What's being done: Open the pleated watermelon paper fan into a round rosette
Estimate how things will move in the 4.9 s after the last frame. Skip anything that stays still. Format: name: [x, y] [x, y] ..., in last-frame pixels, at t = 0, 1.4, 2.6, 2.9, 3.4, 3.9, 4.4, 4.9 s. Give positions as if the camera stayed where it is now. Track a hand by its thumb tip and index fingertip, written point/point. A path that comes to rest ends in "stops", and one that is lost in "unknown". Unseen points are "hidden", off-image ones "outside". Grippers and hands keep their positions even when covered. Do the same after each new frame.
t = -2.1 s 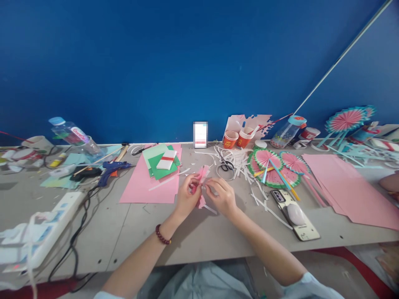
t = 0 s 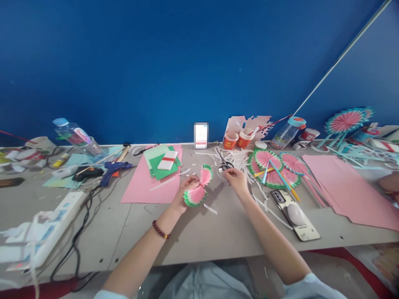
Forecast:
pink and green pleated paper fan: [198, 188] [205, 190] [205, 187] [204, 187] [204, 192] [205, 194] [207, 200] [209, 201]
left hand: [200, 182]/[198, 182] [187, 173]/[205, 177] [200, 182]/[196, 174] [197, 180]/[193, 173] [200, 182]/[195, 173] [201, 185]/[196, 174] [206, 191]/[204, 180] [206, 189]/[204, 183]
right hand: [224, 171]/[225, 173] [216, 178]/[215, 175] [210, 183]/[212, 175] [214, 180]/[213, 179] [218, 177]/[216, 178] [221, 182]/[220, 181] [218, 185]/[217, 184] [215, 182]/[215, 181]

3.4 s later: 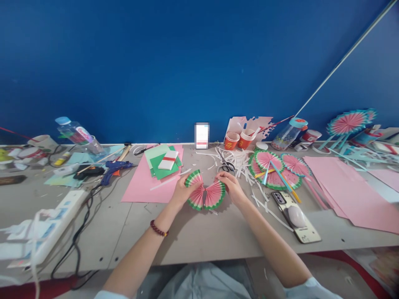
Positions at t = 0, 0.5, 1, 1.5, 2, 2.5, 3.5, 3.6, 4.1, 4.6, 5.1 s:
pink and green pleated paper fan: [204, 192] [205, 195] [207, 200] [210, 201] [208, 199] [204, 199] [200, 196] [200, 196] [203, 198] stops
left hand: [201, 183]/[196, 173] [202, 186]/[197, 174] [206, 191]/[205, 181] [207, 189]/[205, 183] [203, 186]/[199, 185] [198, 181]/[196, 182] [199, 180]/[199, 181] [200, 181]/[200, 182] [202, 183]/[203, 184] stops
right hand: [219, 178]/[217, 179] [221, 183]/[220, 181] [219, 186]/[218, 185] [216, 183]/[216, 181] [213, 182]/[214, 181] [212, 184]/[211, 183] [209, 187]/[208, 187] [210, 186]/[209, 186] [211, 184]/[210, 177] [211, 183]/[209, 179] [211, 183]/[208, 180]

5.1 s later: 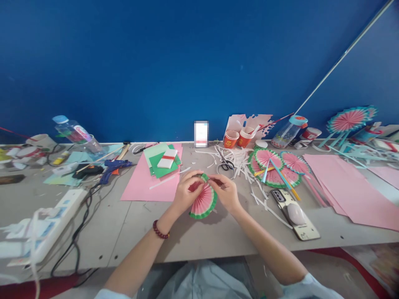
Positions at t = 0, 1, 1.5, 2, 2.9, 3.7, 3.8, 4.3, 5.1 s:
pink and green pleated paper fan: [202, 198] [202, 194] [196, 187] [193, 181] [198, 177] [197, 176] [197, 176] [197, 177] [201, 178]
left hand: [202, 183]/[204, 184] [204, 185]/[204, 183] [202, 185]/[203, 183] [201, 183]/[203, 183] [198, 179]/[199, 178] [197, 177]/[198, 177] [199, 177]/[199, 178] [198, 178]/[198, 177] [204, 182]/[203, 181]

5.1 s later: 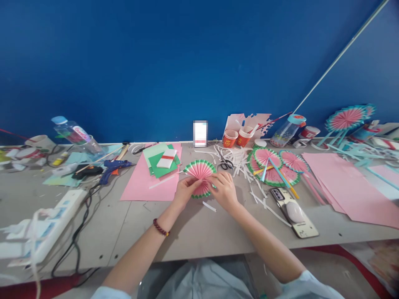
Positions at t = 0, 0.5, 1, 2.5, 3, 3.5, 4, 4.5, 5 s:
right hand: [210, 181]/[206, 179] [210, 182]/[207, 183] [208, 183]/[205, 184] [215, 175]/[215, 179] [215, 175]/[215, 180] [208, 182]/[207, 181] [210, 179]/[210, 183] [210, 183]/[208, 177] [210, 184]/[207, 182]

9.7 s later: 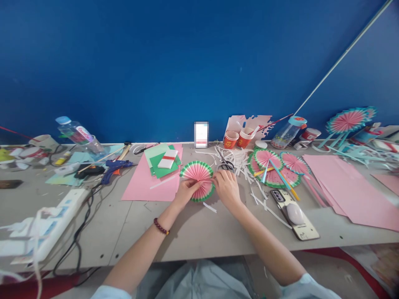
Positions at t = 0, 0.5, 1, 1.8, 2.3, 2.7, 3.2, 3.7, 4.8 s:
pink and green pleated paper fan: [198, 180] [197, 180] [199, 181] [206, 171] [210, 172] [208, 172] [205, 175] stops
left hand: [203, 182]/[204, 183] [202, 183]/[203, 183] [205, 185]/[206, 183] [190, 173]/[194, 173] [202, 181]/[198, 175] [205, 184]/[201, 177] [202, 181]/[200, 178] [203, 183]/[200, 178] [202, 182]/[198, 176]
right hand: [212, 179]/[212, 179] [217, 176]/[214, 175] [214, 177]/[217, 170] [219, 175]/[219, 164] [219, 174]/[224, 163] [214, 177]/[218, 168] [211, 180]/[216, 168] [209, 182]/[215, 168] [208, 183]/[214, 170]

